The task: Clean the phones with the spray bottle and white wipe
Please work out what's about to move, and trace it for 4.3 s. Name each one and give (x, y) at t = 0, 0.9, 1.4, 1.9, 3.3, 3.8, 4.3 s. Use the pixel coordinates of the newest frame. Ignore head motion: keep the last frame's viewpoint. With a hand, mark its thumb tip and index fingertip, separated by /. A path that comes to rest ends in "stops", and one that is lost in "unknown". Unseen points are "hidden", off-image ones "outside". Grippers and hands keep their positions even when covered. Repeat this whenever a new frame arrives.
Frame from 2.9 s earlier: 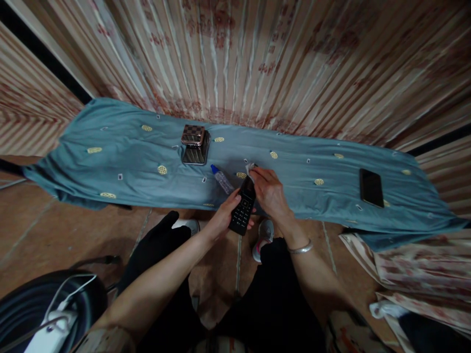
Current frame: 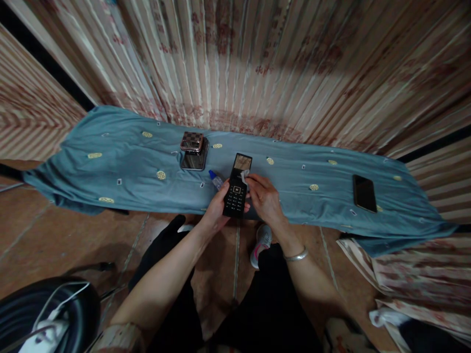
black flip phone: (238, 184) (240, 186) (240, 191) (241, 197) (238, 191) (233, 185) (222, 179)
white wipe: (245, 176) (245, 182) (241, 185) (237, 184) (234, 184) (223, 194) (217, 200)
left hand: (229, 183)/(238, 178) (233, 184)/(239, 180) (235, 185)/(238, 182) (235, 186)/(246, 190) (230, 183)/(240, 185) (221, 178)/(235, 179) (209, 174)/(223, 179)
right hand: (251, 186)/(240, 180) (249, 188)/(239, 187) (246, 191)/(236, 191) (243, 192)/(231, 189) (240, 195)/(227, 190) (229, 206)/(217, 205) (221, 211)/(212, 208)

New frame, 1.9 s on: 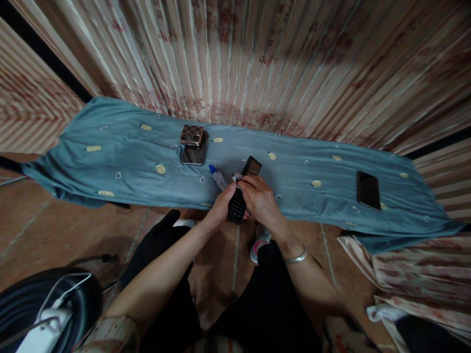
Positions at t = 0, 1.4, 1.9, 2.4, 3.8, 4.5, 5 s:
black flip phone: (241, 192) (238, 186) (233, 180) (221, 174) (228, 175) (232, 180) (235, 185)
white wipe: (237, 179) (234, 179) (223, 189) (216, 195) (232, 181) stops
left hand: (235, 181)/(246, 185) (230, 178)/(240, 180) (220, 173)/(235, 173) (208, 169)/(223, 173) (218, 170)/(225, 173) (225, 176)/(232, 176) (227, 176)/(237, 179)
right hand: (243, 187)/(231, 184) (240, 190)/(227, 185) (229, 201)/(216, 200) (220, 206)/(211, 203) (236, 189)/(228, 185) stops

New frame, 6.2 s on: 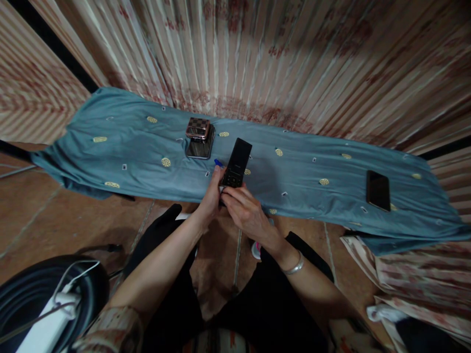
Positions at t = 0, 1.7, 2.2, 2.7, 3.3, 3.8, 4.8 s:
white wipe: (222, 189) (242, 177) (238, 177) (242, 178) (235, 177) (239, 177) (241, 177)
left hand: (218, 162)/(237, 171) (226, 166)/(240, 172) (233, 173)/(242, 173) (228, 168)/(238, 171) (231, 172)/(239, 172) (227, 168)/(237, 170) (232, 172)/(243, 174)
right hand: (228, 202)/(215, 198) (244, 184)/(236, 177) (241, 184)/(232, 177) (244, 184)/(236, 178) (237, 185)/(228, 179) (240, 185)/(232, 181) (243, 182)/(235, 177)

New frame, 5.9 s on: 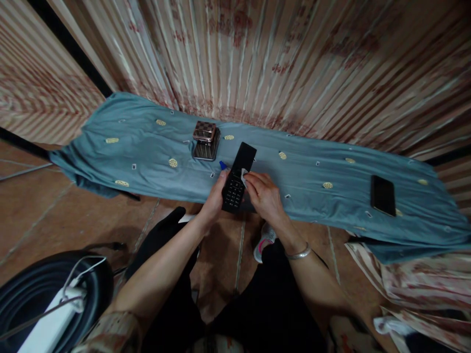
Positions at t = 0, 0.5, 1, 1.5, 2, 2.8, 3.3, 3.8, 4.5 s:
black flip phone: (238, 176) (226, 176) (219, 180) (214, 172) (210, 171) (208, 167) (216, 165) (229, 172) (214, 168)
white wipe: (244, 176) (234, 174) (216, 178) (221, 172) (217, 175) (213, 189) (212, 187) (225, 173) (212, 189)
left hand: (225, 167)/(240, 170) (211, 167)/(228, 169) (207, 174)/(221, 176) (199, 164)/(219, 166) (196, 165)/(213, 166) (191, 160)/(210, 161) (202, 163)/(220, 162) (220, 167)/(233, 170) (204, 165)/(218, 165)
right hand: (246, 181)/(238, 178) (235, 179)/(228, 178) (222, 184)/(210, 180) (226, 179)/(215, 176) (222, 182)/(211, 180) (218, 198)/(207, 193) (219, 199)/(205, 192) (231, 182)/(220, 176) (219, 199)/(207, 194)

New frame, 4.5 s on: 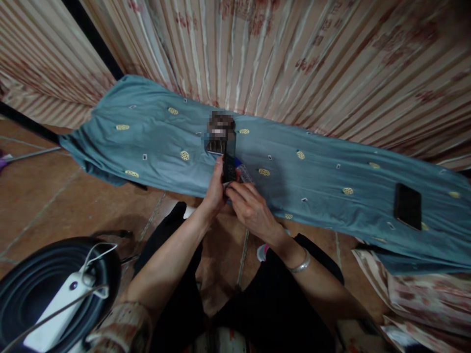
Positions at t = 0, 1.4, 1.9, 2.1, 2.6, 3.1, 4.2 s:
black flip phone: (229, 164) (232, 164) (239, 167) (242, 169) (254, 181) (259, 190) (251, 186)
white wipe: (226, 186) (242, 177) (249, 171) (253, 170) (272, 166) (279, 163) (245, 171)
left hand: (218, 160)/(234, 161) (217, 153)/(233, 162) (230, 161)/(240, 166) (233, 163)/(243, 166) (246, 173)/(254, 176) (258, 181)/(259, 185) (245, 174)/(251, 176)
right hand: (234, 198)/(220, 191) (245, 184)/(235, 178) (251, 179)/(242, 172) (253, 176)/(245, 170) (274, 165)/(270, 158) (282, 167)/(273, 163) (254, 184)/(241, 174)

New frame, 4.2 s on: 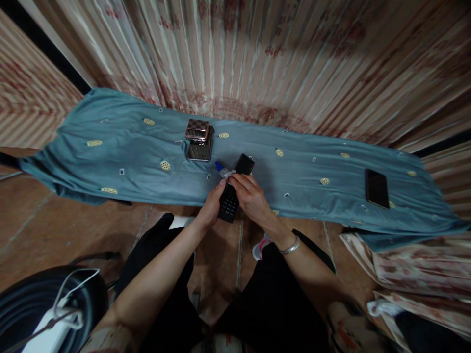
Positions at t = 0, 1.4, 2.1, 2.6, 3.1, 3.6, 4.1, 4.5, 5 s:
black flip phone: (235, 189) (238, 192) (243, 183) (248, 178) (248, 182) (248, 179) (247, 178) (244, 175) (245, 179)
white wipe: (227, 176) (242, 169) (253, 165) (255, 170) (245, 173) (249, 174) (250, 174) (250, 175) (246, 177)
left hand: (227, 178)/(234, 179) (233, 180)/(241, 184) (235, 172)/(244, 177) (240, 169)/(248, 173) (243, 171)/(251, 176) (242, 170)/(251, 175) (240, 169)/(248, 174) stops
right hand: (237, 187)/(224, 178) (248, 179)/(236, 171) (258, 175)/(247, 166) (260, 181)/(248, 171) (252, 186)/(239, 177) (257, 183)/(245, 177) (258, 182)/(247, 178) (257, 185)/(245, 180) (254, 185)/(241, 180)

